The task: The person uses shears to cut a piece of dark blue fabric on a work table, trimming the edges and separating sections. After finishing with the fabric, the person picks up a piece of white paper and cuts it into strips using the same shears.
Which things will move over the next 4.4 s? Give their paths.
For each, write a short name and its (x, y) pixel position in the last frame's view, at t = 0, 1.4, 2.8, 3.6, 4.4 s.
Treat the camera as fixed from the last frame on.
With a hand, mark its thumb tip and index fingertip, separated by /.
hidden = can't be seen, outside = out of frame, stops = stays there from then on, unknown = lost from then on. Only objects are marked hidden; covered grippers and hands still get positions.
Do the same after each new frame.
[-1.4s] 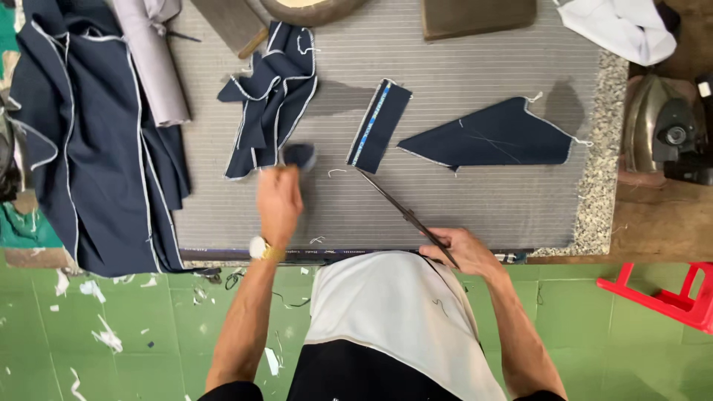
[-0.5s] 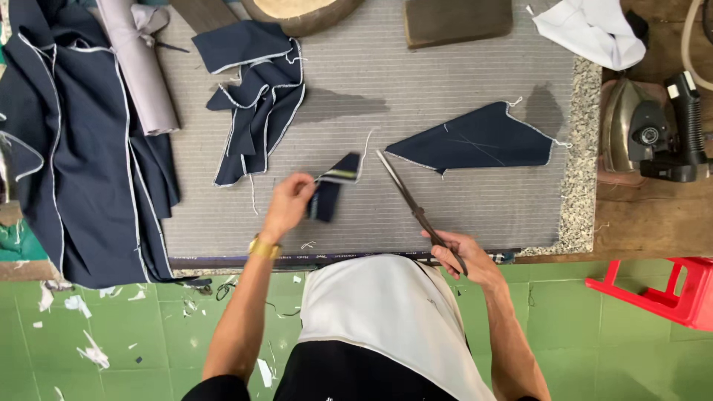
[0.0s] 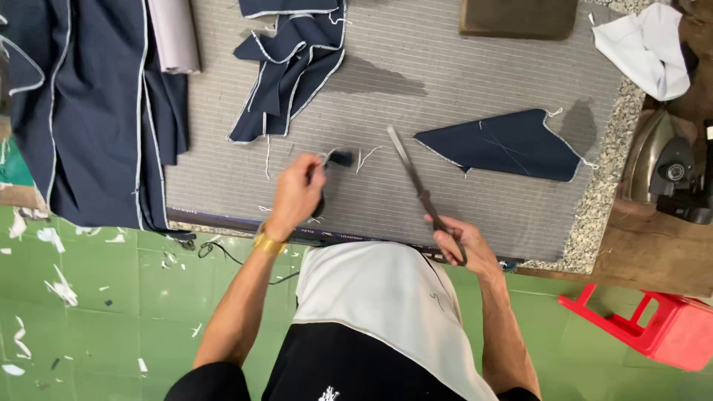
large dark metal shears: (426, 197) (408, 203) (587, 234) (530, 190) (552, 193)
navy fabric strip with light blue stripe: (329, 173) (336, 178) (319, 32) stops
angular navy fabric panel: (507, 146) (507, 146) (540, 131) (448, 137) (453, 138)
left hand: (322, 169)/(324, 167) (323, 173)/(320, 170) (498, 120)/(489, 115) (468, 199)/(474, 178) (468, 200)/(473, 177)
right hand: (434, 235)/(429, 221) (417, 236)/(413, 224) (587, 270)/(567, 261) (540, 215)/(521, 213) (559, 221)/(532, 226)

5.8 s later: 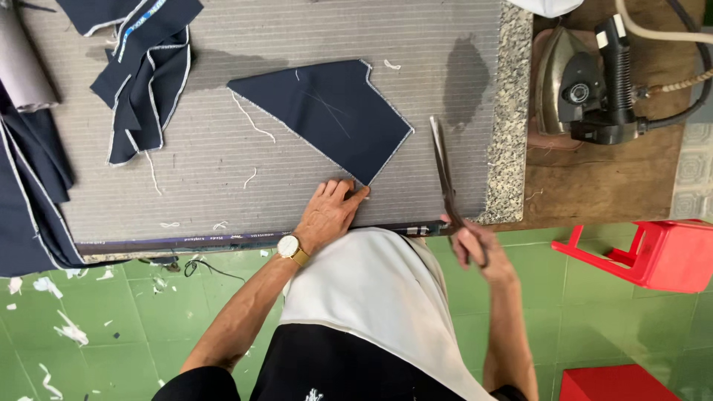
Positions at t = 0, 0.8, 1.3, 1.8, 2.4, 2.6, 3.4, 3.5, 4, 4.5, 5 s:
large dark metal shears: (450, 195) (426, 223) (395, 184) (331, 180) (451, 148) (460, 152) (466, 130) (480, 150) (490, 157) (449, 68) (459, 53)
angular navy fabric panel: (332, 114) (332, 114) (332, 114) (332, 114) (332, 114) (344, 120) (199, 57) stops
bunch of white-edged navy fabric pieces: (148, 100) (148, 100) (148, 100) (148, 100) (128, 86) (121, 97) stops
left hand: (355, 206)/(367, 192) (347, 218)/(351, 209) (251, 132)/(244, 134) (255, 192)/(249, 193) (148, 89)/(107, 56) (273, 87)/(246, 60) (390, 98)/(363, 57) (468, 144)/(454, 101) (353, 135)/(330, 102) (211, 219)/(177, 208) (206, 187)/(200, 191)
right hand: (453, 225)/(441, 241) (448, 252)/(442, 239) (424, 219)/(410, 207) (356, 203)/(349, 196) (461, 180)/(446, 169) (471, 179)/(454, 174) (461, 167)/(460, 158) (473, 190)/(472, 178) (480, 193)/(482, 183) (437, 107)/(452, 101) (434, 97)/(449, 95)

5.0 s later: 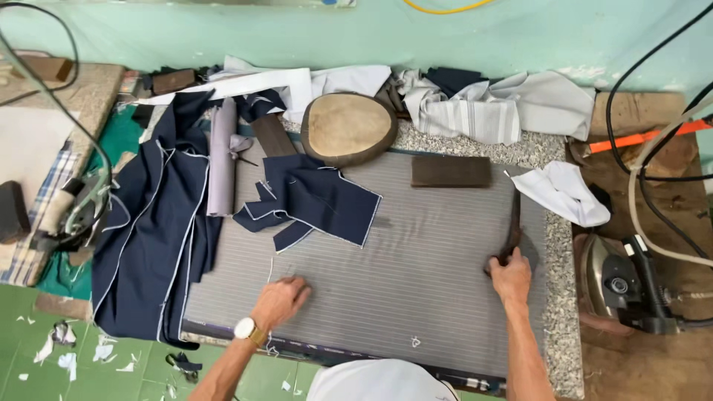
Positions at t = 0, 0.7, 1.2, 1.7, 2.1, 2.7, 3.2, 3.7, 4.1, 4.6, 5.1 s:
white paper sheet: hidden hidden (399, 124) (409, 240) (401, 235) (424, 273) (430, 268) stops
right hand: (494, 259)/(505, 260) (442, 257)/(465, 248) (446, 255)/(468, 245) (464, 271)/(473, 258) (446, 284)/(446, 271) (462, 277)/(462, 271) (463, 300)/(482, 289) (446, 283)/(457, 264) (440, 286)/(456, 265) (452, 282)/(458, 266) (497, 274)/(508, 263)

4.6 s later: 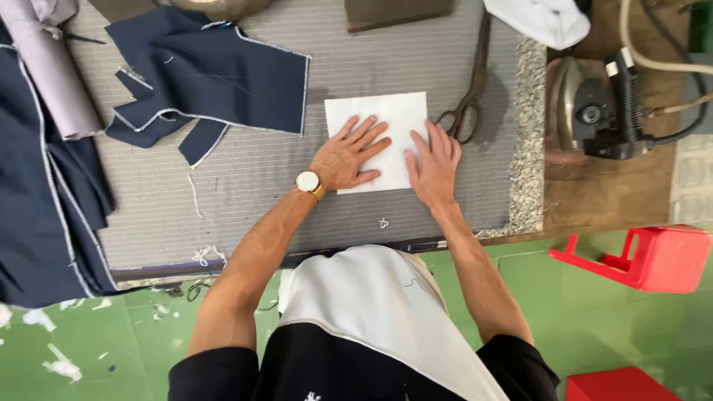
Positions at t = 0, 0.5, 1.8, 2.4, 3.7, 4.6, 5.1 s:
large dark metal shears: (476, 86) (476, 87) (418, 224) (420, 218) (419, 217) (417, 213) (415, 196)
right hand: (408, 153)/(413, 133) (457, 131)/(469, 115) (415, 261)/(420, 248) (416, 254)/(421, 242) (416, 254)/(421, 240) (413, 246)/(416, 236) (408, 230)/(411, 221)

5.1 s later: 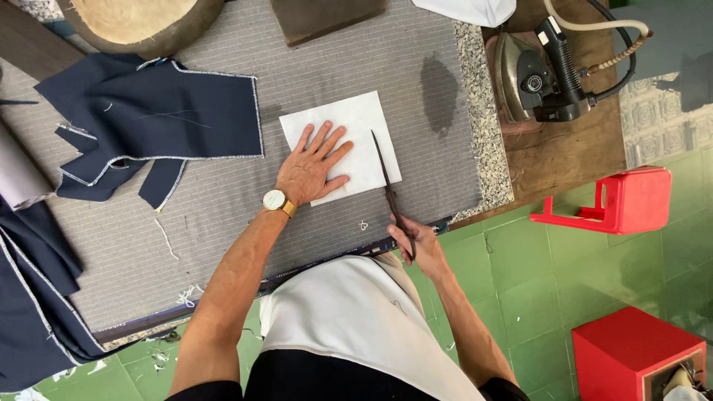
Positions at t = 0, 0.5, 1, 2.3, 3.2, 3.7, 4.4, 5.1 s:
large dark metal shears: (390, 195) (386, 179) (383, 167) (384, 234) (379, 218) (373, 200) (367, 185) (403, 128)
left hand: (350, 179)/(354, 142) (350, 180)/(352, 143) (350, 180)/(353, 143) (342, 177)/(341, 148) (341, 177)/(340, 148) (340, 177)/(340, 149) (340, 178)/(340, 149) (311, 131)/(299, 102)
right hand: (390, 229)/(392, 220) (383, 209)/(384, 205) (379, 194)/(378, 199) (382, 268)/(381, 258) (377, 248)/(375, 248) (369, 230)/(368, 234) (363, 211)/(363, 213) (386, 166)/(399, 160)

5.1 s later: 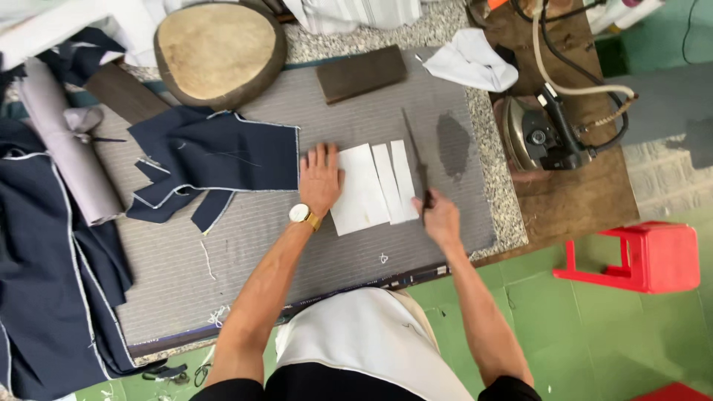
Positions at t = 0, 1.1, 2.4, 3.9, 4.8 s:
large dark metal shears: (421, 169) (441, 164) (441, 164) (406, 172) (405, 262)
white paper sheet: (354, 189) (335, 203) hidden hidden hidden
white paper strip: (404, 179) (404, 179) (408, 185) (368, 231) (331, 216)
left hand: (341, 170)/(333, 145) (337, 170)/(332, 146) outside (375, 237)/(366, 210) (332, 205)/(331, 211)
right hand: (406, 201)/(417, 197) (328, 194)/(323, 185) (415, 227)/(412, 220) (385, 233)/(393, 201) (459, 280)/(407, 289)

